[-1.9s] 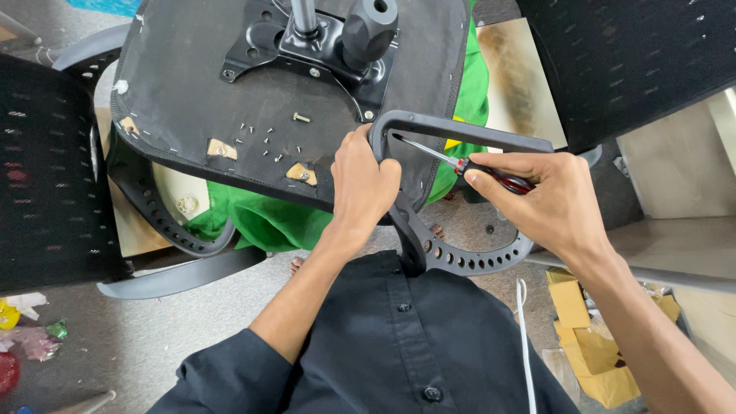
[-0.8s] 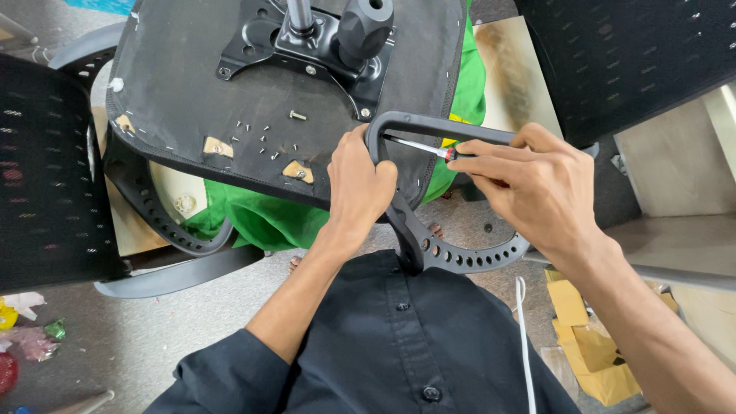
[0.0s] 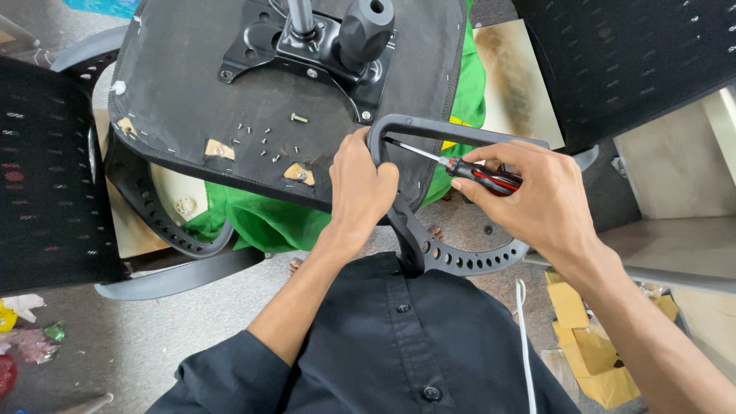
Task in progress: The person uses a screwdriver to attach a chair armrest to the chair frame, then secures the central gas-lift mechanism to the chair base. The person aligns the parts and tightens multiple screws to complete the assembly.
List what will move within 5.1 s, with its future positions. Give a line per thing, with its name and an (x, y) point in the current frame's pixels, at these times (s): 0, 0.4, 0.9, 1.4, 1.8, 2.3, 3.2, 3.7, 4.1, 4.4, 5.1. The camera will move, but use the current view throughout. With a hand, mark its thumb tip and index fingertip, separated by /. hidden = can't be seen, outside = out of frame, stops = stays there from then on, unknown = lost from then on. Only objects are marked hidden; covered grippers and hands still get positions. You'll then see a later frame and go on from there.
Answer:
red and black screwdriver: (462, 168) (458, 171) (461, 166) (456, 167) (460, 164) (453, 172) (455, 168) (458, 162) (461, 168) (464, 172) (401, 133)
right hand: (460, 185)/(472, 160) (455, 183)/(468, 174) (462, 185)/(466, 152) (461, 173)/(476, 160) (458, 182)/(472, 153) (457, 178)/(466, 168) (461, 172)/(466, 160) (457, 180)/(464, 141) (455, 182)/(469, 153) (463, 189)/(475, 174) (390, 150)/(405, 154)

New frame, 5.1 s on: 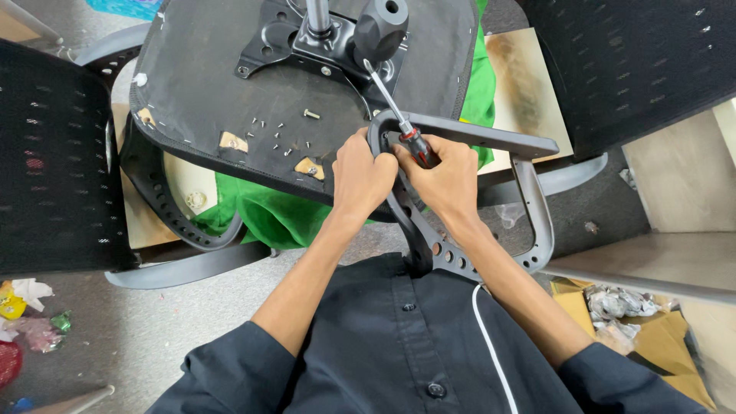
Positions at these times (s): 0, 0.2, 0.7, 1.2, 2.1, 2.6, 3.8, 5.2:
red and black screwdriver: (408, 131) (401, 126) (391, 130) (387, 134) (385, 140) (307, 87) (459, 99) (548, 89)
dark plastic loop armrest with holes: (425, 231) (424, 231) (423, 230) (422, 234) (422, 225) (418, 211) (458, 201) (513, 103)
left hand: (382, 156)/(383, 137) (380, 157)/(382, 141) (377, 161)/(379, 147) (380, 162)/(379, 155) (368, 169)/(368, 166) (360, 166)/(366, 172) (390, 169)/(390, 154) (472, 63)/(441, 63)
right hand: (397, 147)/(412, 152) (391, 141)/(398, 138) (385, 146)/(392, 139) (382, 148)/(393, 137) (379, 151)/(387, 143) (317, 106)/(318, 91) (448, 121)/(466, 119) (545, 107)/(541, 112)

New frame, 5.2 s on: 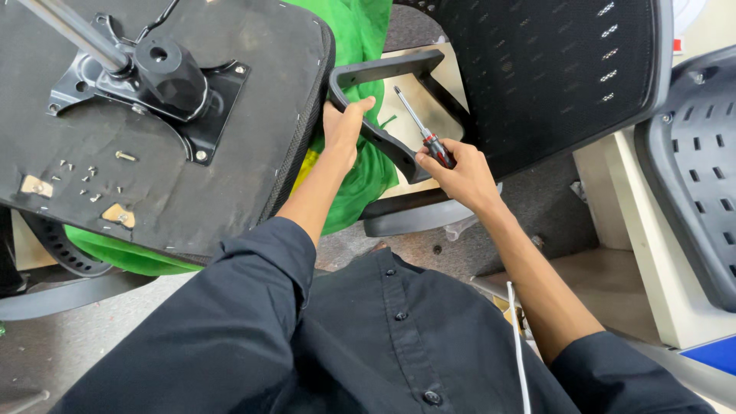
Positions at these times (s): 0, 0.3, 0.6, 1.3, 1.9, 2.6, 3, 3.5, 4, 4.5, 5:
red and black screwdriver: (429, 138) (427, 138) (412, 129) (460, 159) (456, 159) (314, 127) (274, 88) (275, 86) (283, 85) (267, 93) (275, 95)
dark plastic loop armrest with holes: (397, 147) (400, 142) (451, 79) (441, 168) (438, 169) (293, 171) stops
left hand: (370, 99)/(350, 94) (378, 118)/(364, 94) (352, 145)/(352, 127) (433, 174)/(430, 175) (435, 153)/(441, 162) (246, 153)/(247, 145) (259, 160)/(261, 155) stops
right hand: (421, 157)/(426, 159) (417, 154)/(427, 162) (410, 154)/(419, 135) (438, 180)/(458, 182) (438, 175)/(455, 169) (327, 141)/(331, 110) (266, 82)/(275, 60) (263, 88)/(272, 65) (273, 89)/(281, 66) (277, 108)/(258, 89) (274, 55)/(277, 97)

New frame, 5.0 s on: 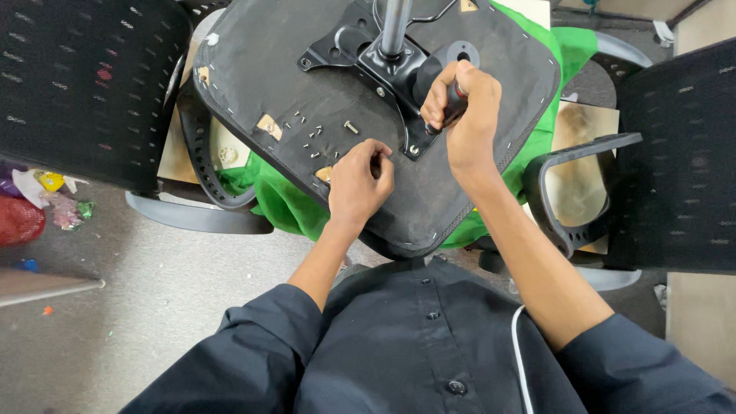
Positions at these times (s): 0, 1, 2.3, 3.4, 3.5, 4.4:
red and black screwdriver: (449, 103) (445, 107) (450, 115) (425, 104) (426, 104) (443, 98)
left hand: (383, 156)/(384, 152) (384, 159)/(385, 155) (387, 157)/(388, 153) (422, 132)/(414, 109) (427, 128)/(419, 103) (440, 128)/(433, 114)
right hand: (468, 68)/(446, 106) (458, 78)/(438, 114) (454, 94)/(448, 127) (437, 59)/(420, 89) (444, 56)/(423, 83) (452, 61)/(436, 92)

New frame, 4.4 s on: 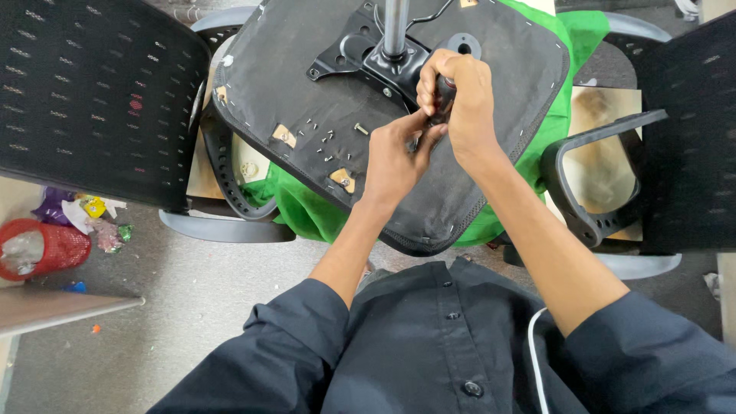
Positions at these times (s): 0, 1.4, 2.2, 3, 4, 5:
left hand: (444, 127)/(436, 113) (432, 130)/(424, 114) (432, 129)/(426, 113) (436, 122)/(423, 104) (440, 122)/(433, 104) (439, 121)/(424, 100)
right hand: (448, 60)/(435, 92) (438, 63)/(420, 98) (458, 45)/(427, 101) (435, 54)/(427, 88) (448, 59)/(441, 91) (457, 56)/(439, 80)

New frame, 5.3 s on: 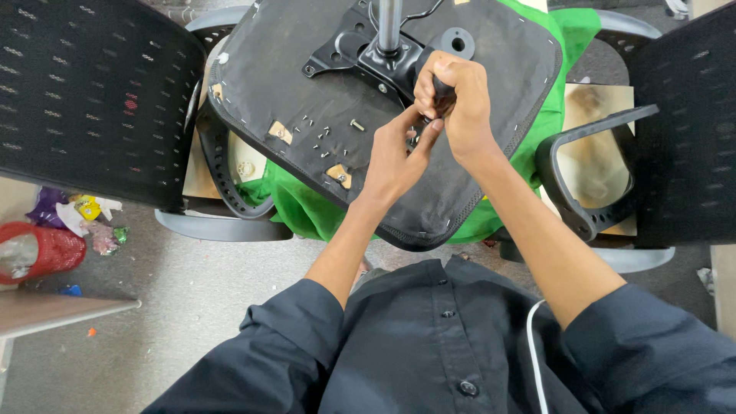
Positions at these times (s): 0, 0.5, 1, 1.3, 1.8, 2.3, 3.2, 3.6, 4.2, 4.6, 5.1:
right hand: (445, 65)/(435, 93) (438, 74)/(426, 95) (441, 63)/(429, 94) (449, 65)/(436, 94) (443, 66)/(427, 91) (435, 73)/(425, 104) (462, 63)/(441, 83) (457, 60)/(442, 93) (463, 53)/(445, 88) (466, 54)/(440, 75) (465, 57)/(438, 78)

